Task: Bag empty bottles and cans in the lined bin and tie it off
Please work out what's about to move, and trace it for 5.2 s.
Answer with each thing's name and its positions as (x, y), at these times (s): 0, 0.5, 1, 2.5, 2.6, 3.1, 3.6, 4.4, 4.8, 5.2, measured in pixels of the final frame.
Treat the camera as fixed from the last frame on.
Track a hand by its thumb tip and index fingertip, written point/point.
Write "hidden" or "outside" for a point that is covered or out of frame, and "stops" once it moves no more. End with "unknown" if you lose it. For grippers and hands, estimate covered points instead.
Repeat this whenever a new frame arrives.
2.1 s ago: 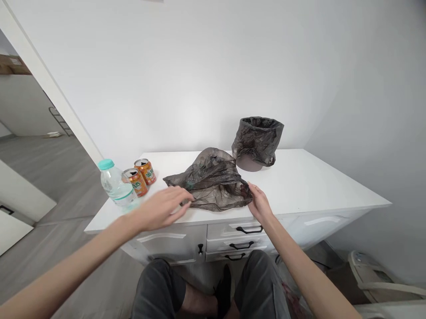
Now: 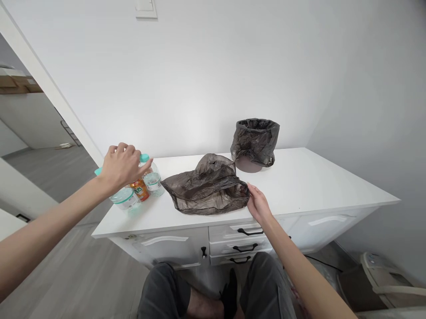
spare dark plastic bag: (209, 186) (204, 200) (198, 216) (220, 191) (220, 194) (218, 198) (222, 186) (220, 201) (207, 200) (219, 207)
left hand: (150, 161)/(138, 163) (177, 185)/(180, 178) (199, 218)/(202, 213) (221, 223)/(228, 202) (205, 237)/(215, 207) (183, 213)/(190, 214) (230, 191)/(234, 180) (209, 212)/(216, 208) (217, 230)/(223, 204) (210, 212)/(214, 215)
right hand: (248, 184)/(247, 187) (227, 218)/(227, 216) (225, 207)/(221, 194) (246, 191)/(250, 183) (246, 193)/(250, 184) (257, 218)/(250, 204) (257, 196)/(260, 201) (211, 176)/(215, 173) (216, 207)/(210, 190) (233, 222)/(227, 213)

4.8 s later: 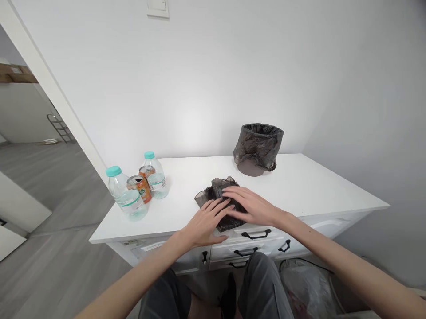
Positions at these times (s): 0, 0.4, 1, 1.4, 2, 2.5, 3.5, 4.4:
spare dark plastic bag: (221, 202) (229, 209) (220, 203) (224, 201) (229, 200) (274, 192) stops
mauve waste bin: (258, 152) (258, 152) (258, 152) (258, 152) (258, 152) (258, 152) (255, 153) (216, 173)
dark plastic bin liner: (258, 145) (258, 145) (258, 145) (258, 145) (258, 145) (258, 145) (255, 148) (216, 168)
left hand: (228, 234)/(233, 207) (219, 214)/(222, 218) (232, 211)/(233, 198) (219, 209)/(223, 196) (198, 206)/(202, 195) (199, 207)/(201, 197) (197, 208)/(201, 197) (190, 202)/(191, 191)
right hand: (228, 210)/(220, 192) (244, 225)/(236, 216) (232, 199)/(225, 189) (230, 201)/(227, 191) (218, 207)/(216, 196) (266, 196)/(263, 187) (256, 142)/(259, 137) (229, 168)/(230, 160)

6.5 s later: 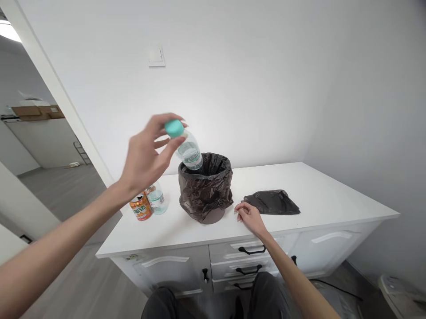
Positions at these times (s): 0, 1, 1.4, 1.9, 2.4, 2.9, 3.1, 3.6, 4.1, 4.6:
clear bottle with teal cap: (156, 197) (156, 197) (156, 197) (157, 197) (155, 140) (217, 174) stops
orange soda can: (140, 206) (140, 206) (140, 206) (140, 206) (140, 206) (140, 206) (140, 206) (140, 210) (155, 216) (186, 155)
left hand: (181, 130)/(179, 120) (199, 164)/(199, 166) (151, 182)/(149, 175) (157, 186)/(157, 180) (139, 138)/(120, 116) (218, 170)/(224, 170) (199, 156)/(208, 157) (144, 197)/(134, 189) (157, 209)/(152, 203) (189, 157)/(178, 137)

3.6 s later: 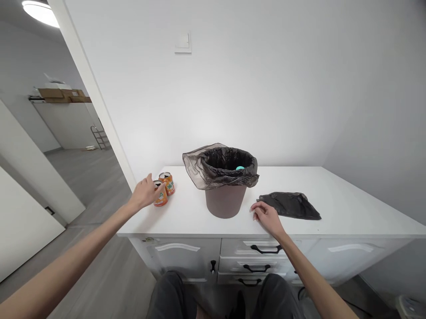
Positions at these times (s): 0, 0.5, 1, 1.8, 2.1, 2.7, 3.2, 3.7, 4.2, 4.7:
dark plastic bin liner: (223, 169) (223, 169) (223, 169) (223, 169) (223, 169) (223, 169) (223, 169) (224, 169) (224, 156) (231, 145)
orange soda can: (159, 193) (172, 201) (215, 142) (228, 161) (228, 161) (228, 161) (228, 161) (228, 161) (228, 161) hidden
orange soda can: (167, 183) (167, 183) (167, 183) (168, 180) (169, 186) (221, 148) (222, 163) (219, 163) (219, 163) (226, 149)
left hand: (164, 182)/(153, 173) (177, 194)/(170, 188) (223, 144)/(213, 122) (174, 180)/(172, 172) (170, 184)/(167, 174) (218, 144)/(213, 127) (214, 156)/(215, 156) (195, 153)/(197, 165) (197, 136)/(197, 140) (193, 117)/(195, 121)
right hand: (255, 209)/(252, 210) (255, 210)/(252, 211) (256, 208)/(252, 209) (255, 208)/(251, 209) (255, 209)/(251, 211) (254, 209)/(250, 212) (255, 209)/(251, 211) (257, 174)/(253, 180) (249, 131)/(249, 133) (264, 108)/(264, 118)

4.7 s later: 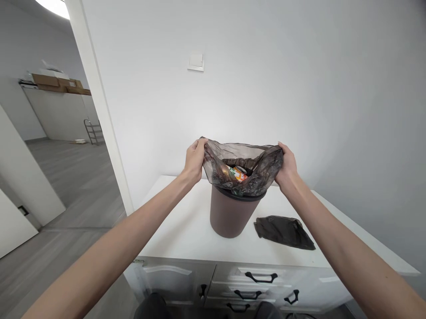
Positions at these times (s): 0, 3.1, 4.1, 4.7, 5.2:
dark plastic bin liner: (240, 169) outside outside outside outside
left hand: (207, 141)/(209, 146) (186, 181)/(168, 201) (175, 212)/(183, 215) (162, 227)/(175, 223) (235, 276)/(243, 255)

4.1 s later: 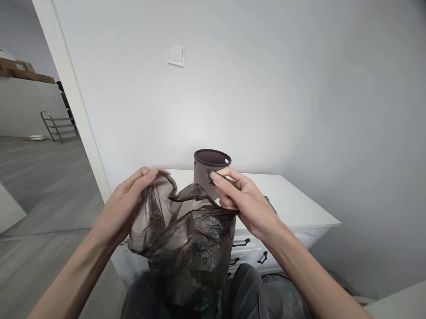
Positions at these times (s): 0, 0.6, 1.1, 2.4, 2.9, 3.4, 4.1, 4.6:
dark plastic bin liner: (190, 244) (208, 236) (243, 240) (235, 246) (229, 245) (218, 230) (214, 214) (219, 214)
left hand: (163, 168)/(168, 176) (152, 191)/(162, 192) (209, 224)/(217, 215) (233, 201)/(233, 198) (229, 203)/(222, 209) (220, 178)/(220, 184) (213, 179)/(231, 169) (219, 192)/(195, 175)
right hand: (211, 174)/(216, 186) (265, 154)/(278, 172) (294, 160)/(308, 180) (241, 209)/(226, 216) (234, 209)/(230, 214) (249, 178)/(243, 184) (198, 201)/(196, 178) (210, 171)/(199, 188)

